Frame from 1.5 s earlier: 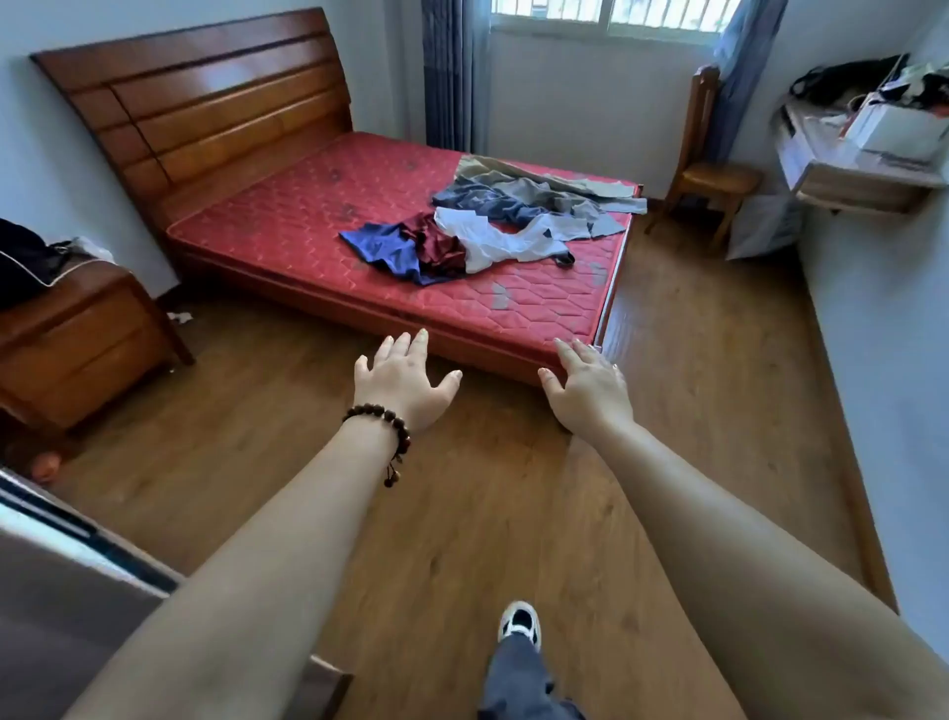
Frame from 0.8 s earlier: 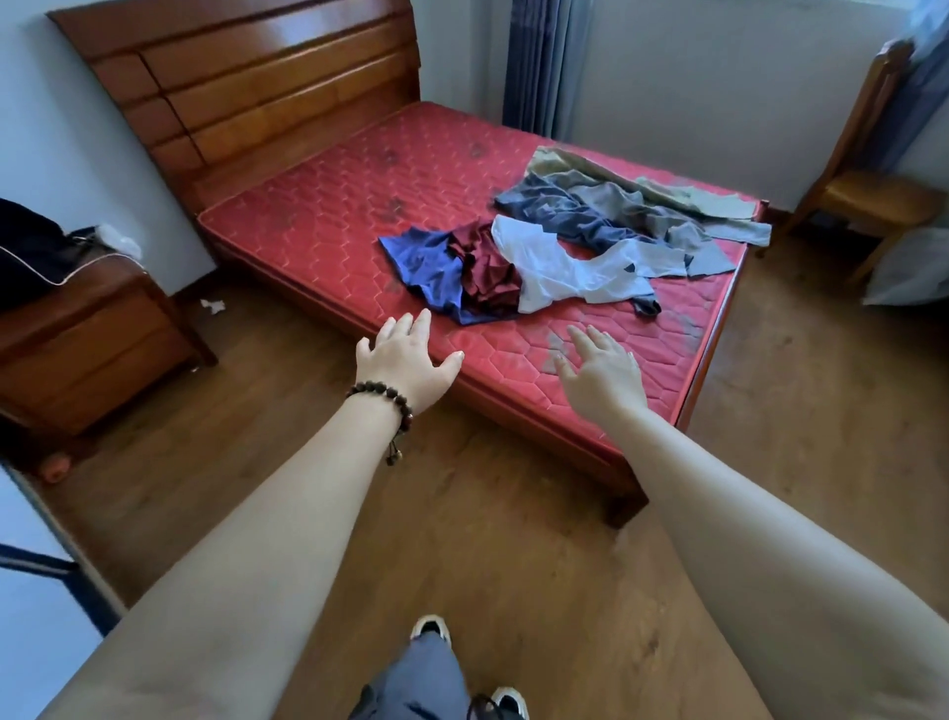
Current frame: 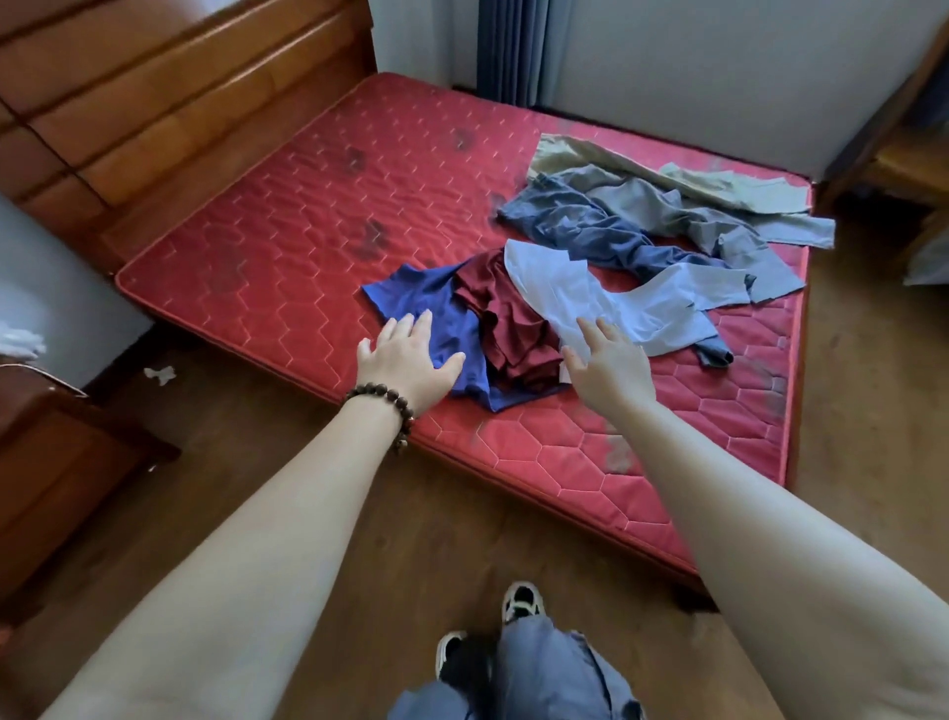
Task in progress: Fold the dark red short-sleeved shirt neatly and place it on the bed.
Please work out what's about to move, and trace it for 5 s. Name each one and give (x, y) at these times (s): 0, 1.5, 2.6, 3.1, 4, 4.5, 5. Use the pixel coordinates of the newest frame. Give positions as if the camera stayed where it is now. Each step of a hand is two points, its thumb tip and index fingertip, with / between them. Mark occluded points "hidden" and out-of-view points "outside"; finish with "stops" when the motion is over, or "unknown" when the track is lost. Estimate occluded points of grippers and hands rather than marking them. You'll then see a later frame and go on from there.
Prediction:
dark red short-sleeved shirt: (510, 321) (510, 321) (539, 145) (543, 8) (530, 24) outside outside
left hand: (459, 349)/(423, 307) (465, 287)/(462, 261) (527, 65)/(530, 70) outside outside outside outside
right hand: (568, 345)/(581, 317) (494, 289)/(513, 277) (571, 7)/(563, 10) outside outside outside outside

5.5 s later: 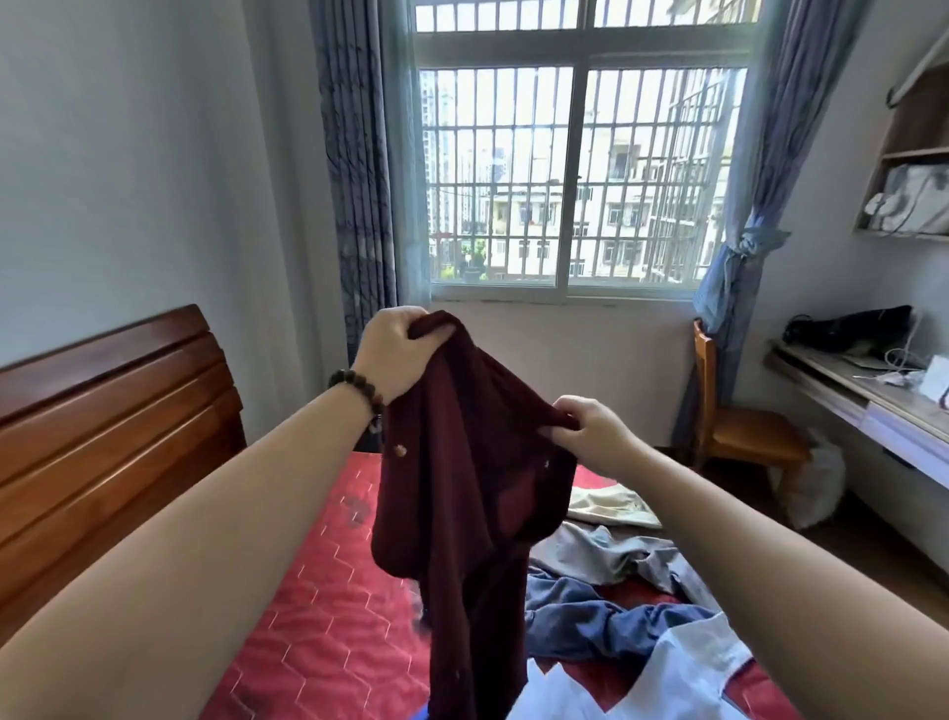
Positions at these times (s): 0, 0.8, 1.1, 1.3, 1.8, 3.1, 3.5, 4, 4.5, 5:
dark red short-sleeved shirt: (472, 497) (509, 516) (513, 523) (526, 529) (498, 524) (532, 499) (520, 500) (468, 502) (475, 494) (467, 497)
left hand: (451, 324)/(441, 346) (491, 352)/(495, 355) (471, 377)/(471, 376) (471, 415)/(466, 414) (438, 356)/(433, 378) (479, 392)/(480, 396) (469, 344)/(476, 344) (493, 335)/(489, 341) (481, 330)/(480, 337) (447, 330)/(445, 336)
right hand: (541, 436)/(548, 432) (532, 427)/(524, 420) (567, 352)/(551, 358) (555, 342)/(543, 357) (573, 384)/(568, 406) (605, 316)/(597, 322) (590, 361)/(589, 362) (485, 392)/(501, 386) (501, 395)/(507, 381) (543, 367)/(541, 380)

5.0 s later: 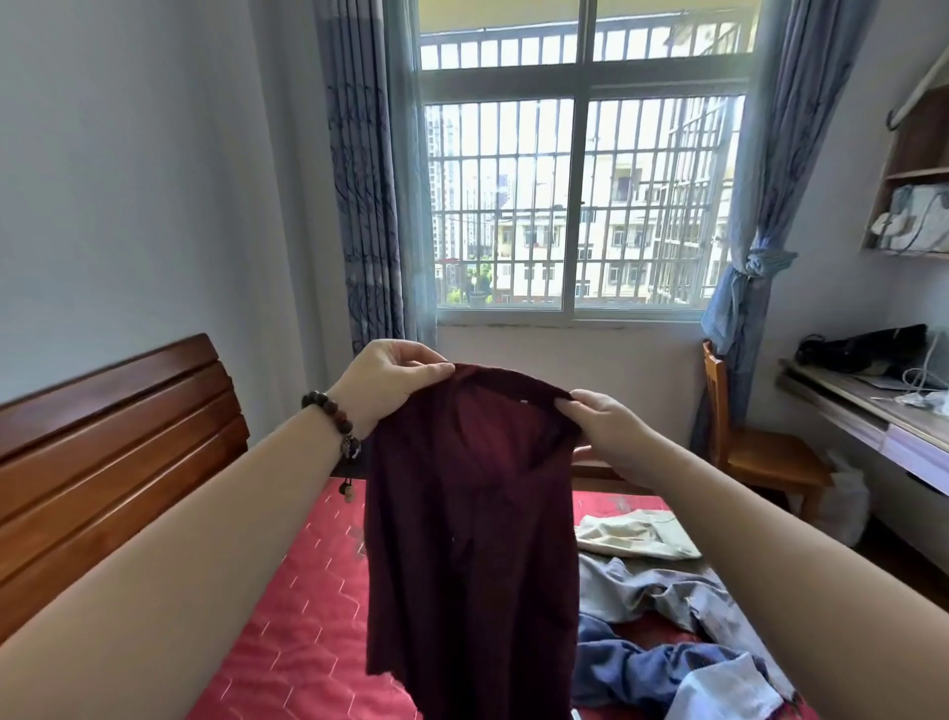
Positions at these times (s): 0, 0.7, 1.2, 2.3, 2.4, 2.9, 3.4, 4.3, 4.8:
dark red short-sleeved shirt: (474, 542) (494, 550) (491, 548) (472, 560) (465, 557) (464, 546) (465, 573) (472, 570) (513, 566)
left hand: (452, 367)/(450, 373) (442, 363)/(438, 391) (412, 407)/(401, 397) (377, 384)/(372, 395) (371, 368)/(358, 381) (353, 361)/(355, 379) (412, 404)/(396, 409) (491, 417)/(498, 392) (452, 471)/(460, 468)
right hand: (551, 402)/(549, 416) (581, 464)/(571, 470) (584, 367)/(580, 393) (545, 374)/(545, 388) (541, 371)/(540, 381) (538, 348)/(540, 350) (508, 396)/(519, 395) (508, 410)/(504, 386) (542, 360)/(511, 359)

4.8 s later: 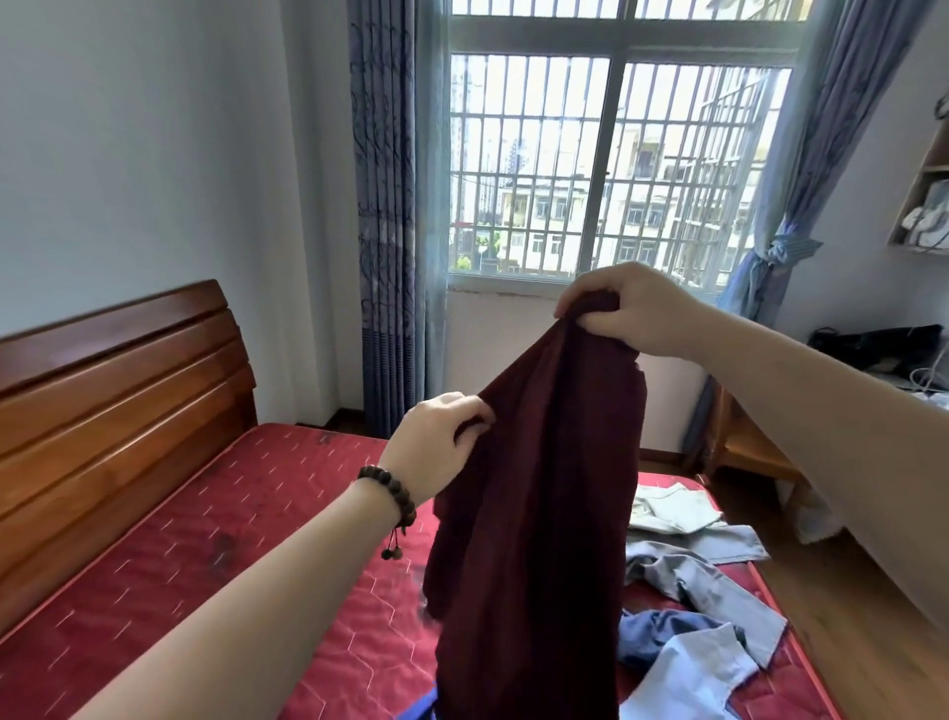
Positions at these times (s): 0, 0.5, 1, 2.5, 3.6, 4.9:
dark red short-sleeved shirt: (541, 520) (572, 503) (530, 557) outside outside outside
left hand: (483, 426)/(491, 423) (522, 440)/(513, 450) (496, 465)/(476, 473) outside outside outside
right hand: (587, 320)/(556, 317) (596, 322)/(581, 319) (633, 385)/(627, 379) outside outside outside

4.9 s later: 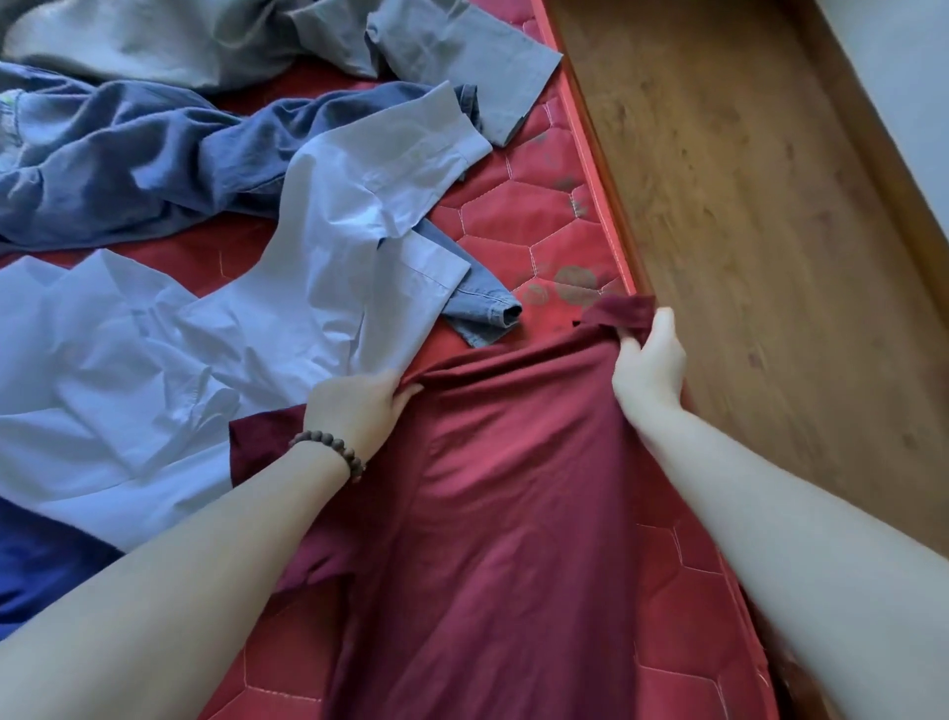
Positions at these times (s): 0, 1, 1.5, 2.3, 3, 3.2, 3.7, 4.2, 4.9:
dark red short-sleeved shirt: (497, 527) (504, 510) (504, 510) (504, 510) (504, 510) (504, 510) (521, 527) (544, 540) (527, 552)
left hand: (420, 388)/(384, 398) (504, 551)/(500, 490) (462, 697)/(467, 626) outside (466, 610)/(447, 540) (467, 607)/(449, 530) (465, 611)/(449, 532) (464, 616)/(445, 566) (402, 558)/(442, 495)
right hand: (629, 321)/(642, 319) (505, 530)/(509, 479) (474, 680)/(488, 621) outside (494, 619)/(510, 560) (511, 537)/(533, 484) (335, 411)/(317, 358) (567, 471)/(534, 473) (472, 428)/(495, 403)

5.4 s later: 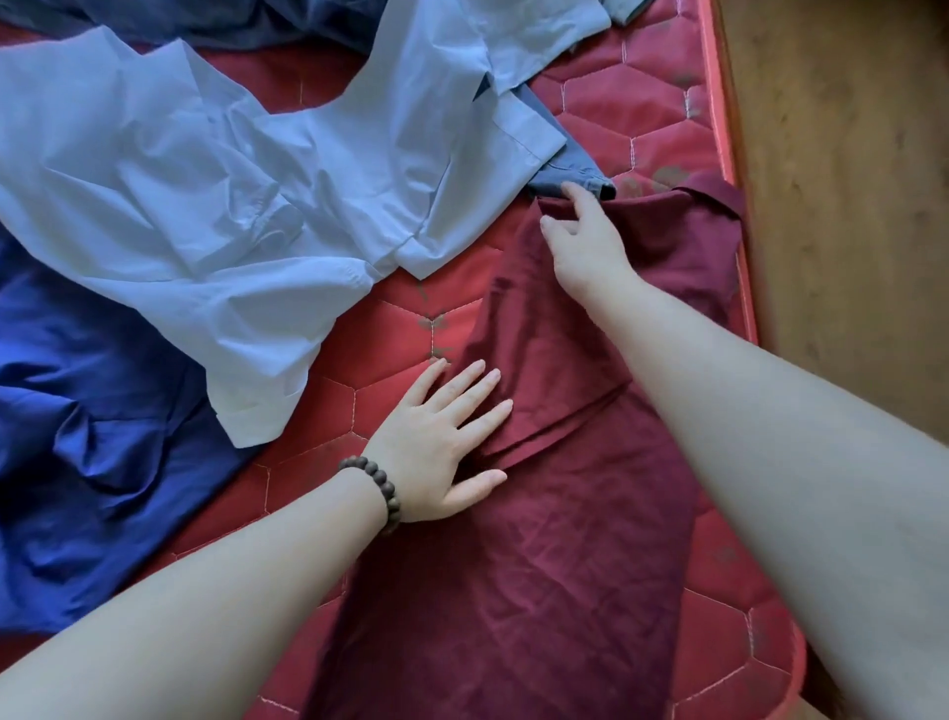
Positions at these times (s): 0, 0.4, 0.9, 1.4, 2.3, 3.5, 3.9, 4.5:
dark red short-sleeved shirt: (556, 468) (562, 449) (562, 449) (562, 449) (553, 435) (560, 418) stops
blue jeans: (245, 21) (245, 21) (245, 21) outside outside outside outside hidden
left hand: (496, 464)/(497, 404) (547, 355)/(550, 308) (579, 305)/(574, 247) (571, 311)/(572, 250) (556, 248)/(556, 229) (571, 341)/(556, 275) (527, 406)/(506, 336) (452, 561)/(448, 479)
right hand: (543, 216)/(560, 188) (616, 276)/(642, 227) (606, 277)/(618, 249) (669, 63)/(647, 66) (704, 233)/(741, 254) (645, 335)/(668, 291) (637, 432)/(672, 390) (644, 634)/(687, 584)

